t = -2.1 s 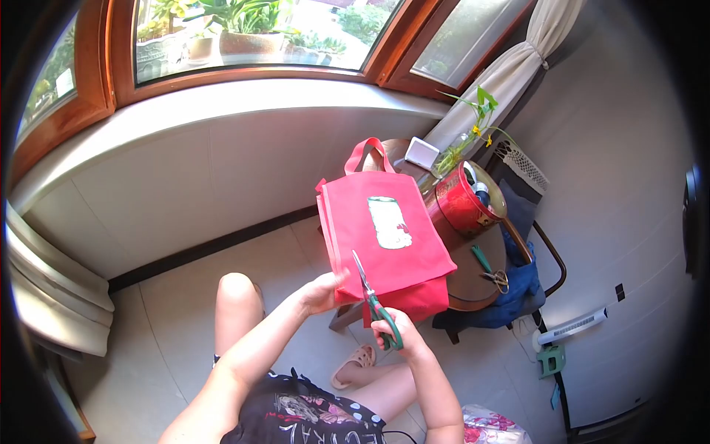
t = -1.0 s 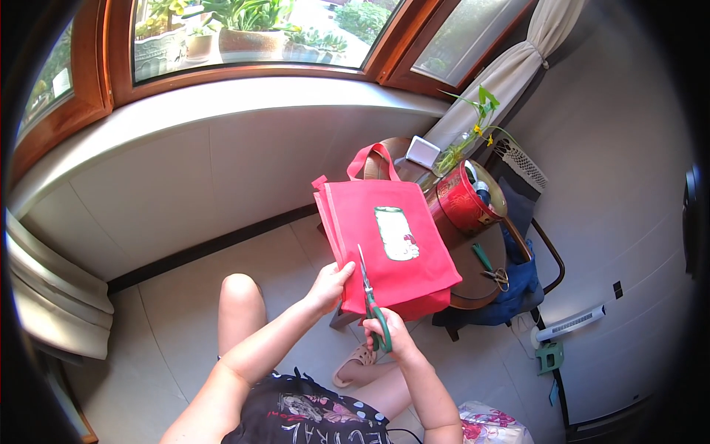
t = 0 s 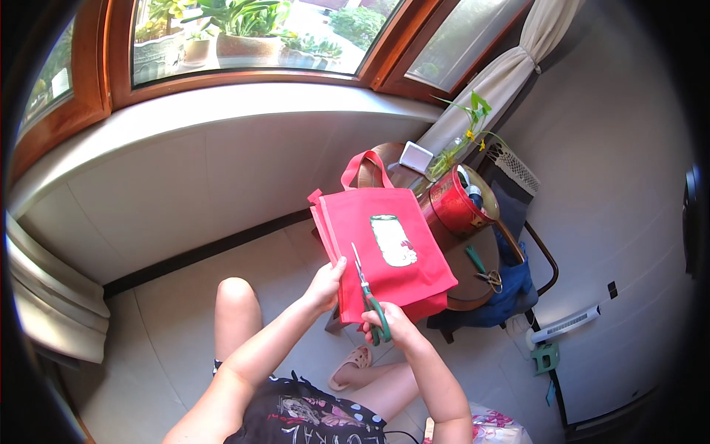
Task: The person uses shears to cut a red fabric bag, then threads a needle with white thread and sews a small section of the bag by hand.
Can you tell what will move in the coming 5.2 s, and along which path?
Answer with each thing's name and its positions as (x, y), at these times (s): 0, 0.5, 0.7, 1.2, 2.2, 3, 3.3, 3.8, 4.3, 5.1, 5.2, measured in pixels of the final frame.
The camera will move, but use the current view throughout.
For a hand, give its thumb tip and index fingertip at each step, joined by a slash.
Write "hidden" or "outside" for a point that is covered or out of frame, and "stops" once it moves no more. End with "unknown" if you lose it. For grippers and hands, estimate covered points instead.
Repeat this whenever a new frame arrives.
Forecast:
green-handled shears: (368, 295) (368, 295) (368, 294) (365, 284) (367, 293) (364, 292) (366, 293) (366, 294) (366, 297) (366, 281) (365, 281)
left hand: (344, 255)/(355, 258) (345, 256)/(356, 259) (344, 256)/(354, 259) (338, 253)/(353, 259) (326, 244)/(340, 242) (331, 248)/(342, 248) (333, 251)/(345, 252) (337, 252)/(342, 249) (338, 255)/(344, 254) unknown

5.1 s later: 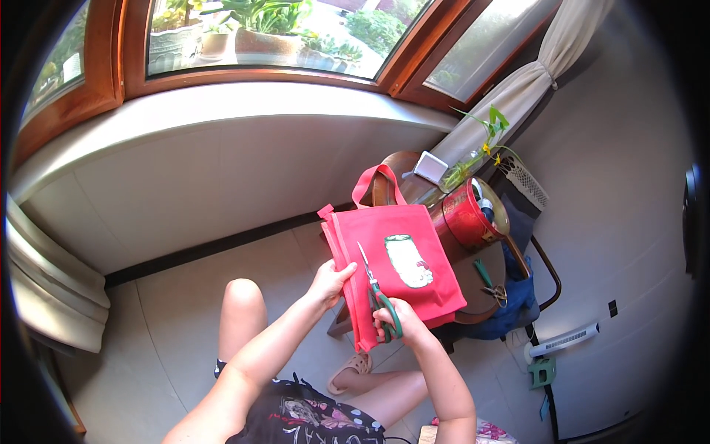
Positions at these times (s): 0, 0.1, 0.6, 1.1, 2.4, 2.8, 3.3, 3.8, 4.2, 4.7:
green-handled shears: (376, 291) (376, 290) (374, 285) (372, 275) (364, 273) (363, 270) (362, 266) (359, 258) stops
right hand: (376, 313)/(377, 317) (375, 312)/(377, 316) (369, 303)/(373, 309) (369, 291)/(370, 298) (362, 294)/(366, 301) (362, 294)/(363, 299) (360, 291)/(360, 296) (358, 280)/(357, 284) (360, 282)/(358, 283) (362, 284)/(359, 279)

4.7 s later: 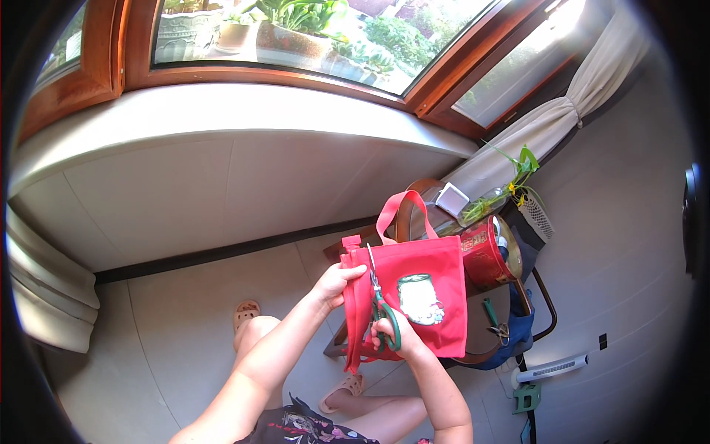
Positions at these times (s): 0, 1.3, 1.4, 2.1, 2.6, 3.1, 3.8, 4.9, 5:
red fabric bag: (412, 296) (417, 297) (417, 296) (418, 299) (418, 299) (418, 299) (427, 306) (454, 302) (446, 301)
green-handled shears: (378, 297) (381, 299) (380, 298) (379, 293) (392, 333) (431, 381) (479, 371) (463, 351) (459, 352)
red fabric strip: hidden hidden hidden (358, 289) (314, 259) (285, 244) hidden (293, 291) (293, 291)
left hand: (364, 266)/(368, 260) (365, 257)/(369, 253) (364, 258)/(367, 254) (364, 259)/(368, 257) (323, 233)/(330, 231) (311, 229)/(295, 220) (453, 272)/(461, 246) (444, 313)/(449, 301) (417, 271)/(421, 252)
right hand: (376, 324)/(372, 317) (379, 327)/(382, 327) (377, 326)/(380, 327) (375, 316)/(376, 322) (390, 363)/(390, 357) (424, 406)/(420, 396) (468, 387)/(464, 377) (450, 356)/(450, 360) (447, 354)/(446, 360)

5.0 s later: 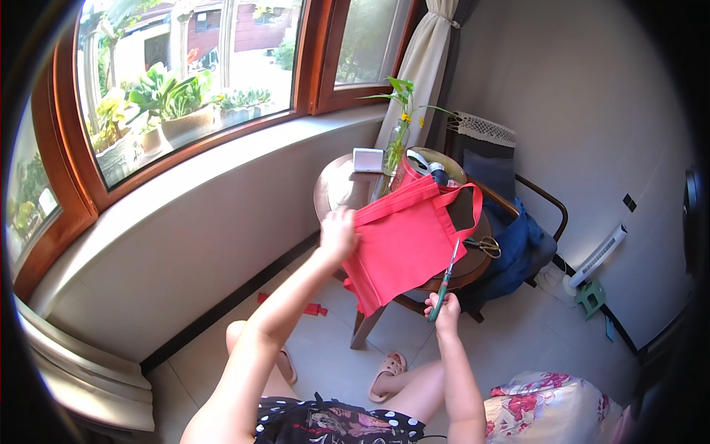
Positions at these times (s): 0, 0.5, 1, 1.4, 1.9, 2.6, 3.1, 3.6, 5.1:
red fabric bag: (402, 244) (388, 265) (368, 233) (366, 258) (370, 253) (382, 259) (387, 258) (388, 258) (383, 264)
green-handled shears: (445, 284) (443, 283) (445, 199) (416, 194) (412, 203) (385, 367) (382, 356) (388, 351) (370, 352)
left hand: (359, 232)/(351, 214) (340, 242)/(339, 241) (304, 257)/(307, 255) (322, 280)/(312, 263) (335, 284)/(336, 279) (357, 297)/(356, 293) (367, 303)/(366, 301) (368, 306)/(368, 301) (356, 297)/(339, 287)
right hand: (432, 292)/(437, 298) (421, 289)/(435, 295) (429, 231)/(442, 226) (407, 214)/(420, 205) (415, 219)/(428, 216) (383, 393)/(379, 390) (379, 380)/(373, 379) (385, 375)/(382, 373) (368, 374)/(384, 372)

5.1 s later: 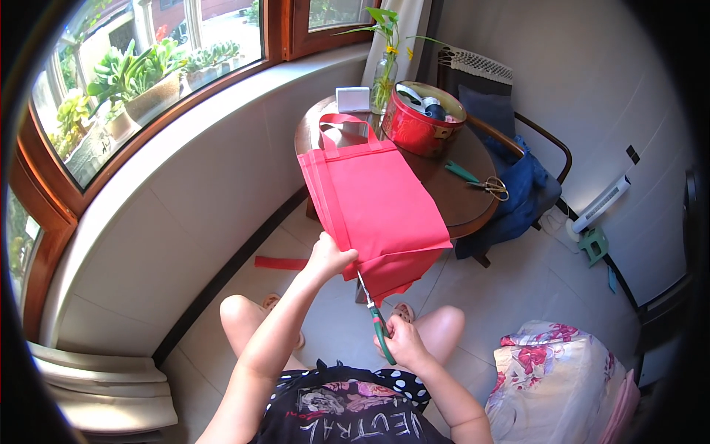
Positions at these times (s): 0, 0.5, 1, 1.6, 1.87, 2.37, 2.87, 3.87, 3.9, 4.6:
green-handled shears: (374, 313) (372, 308) (363, 302) (365, 297) (366, 297) (360, 301) (363, 298) (363, 296) (364, 296) (360, 290)
left hand: (353, 253)/(334, 243) (343, 254)/(345, 245) (339, 255)/(335, 246) (344, 255)/(338, 246) (344, 255)/(336, 246) (347, 227)/(321, 224) (329, 235)/(334, 232) (346, 257)/(339, 235) (346, 257)/(339, 235) (338, 258)/(340, 240)
right hand: (374, 337)/(391, 333) (372, 330)/(379, 332) (361, 327)/(366, 327) (364, 323)/(364, 323) (365, 321)/(366, 322) (356, 323)/(369, 321) (364, 322)/(367, 321) (362, 318)/(366, 318) (362, 318)/(366, 318) (358, 312)/(365, 314)

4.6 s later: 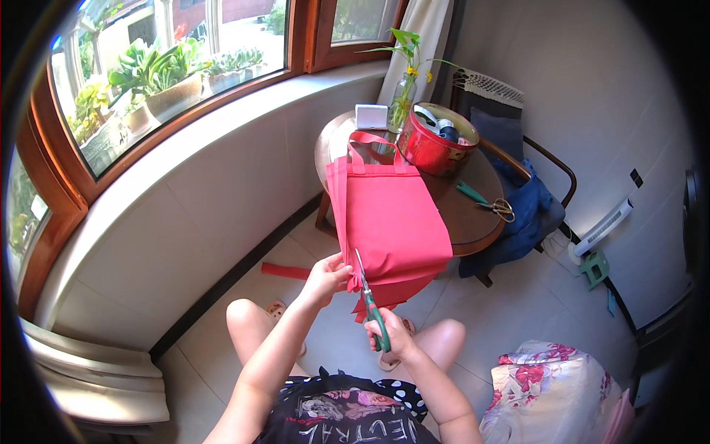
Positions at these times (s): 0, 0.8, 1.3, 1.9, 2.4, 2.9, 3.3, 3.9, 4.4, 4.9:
red fabric bag: (392, 229) (389, 228) (391, 226) (395, 229) (398, 240) (400, 241) (404, 247) (407, 251) (403, 250) (401, 251)
green-handled shears: (369, 301) (362, 290) (358, 282) (356, 280) (359, 276) (361, 280) (365, 274) (369, 273) (368, 283) (373, 286)
left hand: (351, 268)/(353, 251) (346, 268)/(351, 254) (345, 269)/(351, 258) (346, 234)/(334, 217) (340, 248)/(339, 255) (344, 249)/(346, 253) (348, 254)/(349, 258) (349, 267)/(349, 269) (347, 233)/(348, 232) (346, 235)/(349, 235)
right hand: (366, 321)/(372, 324) (359, 312)/(365, 313) (355, 302)/(361, 307) (351, 298)/(358, 303) (350, 295)/(354, 300) (351, 299)/(351, 299) (355, 291)/(356, 291) (359, 288)/(362, 292) (361, 300)/(368, 305) (368, 305)/(372, 307)

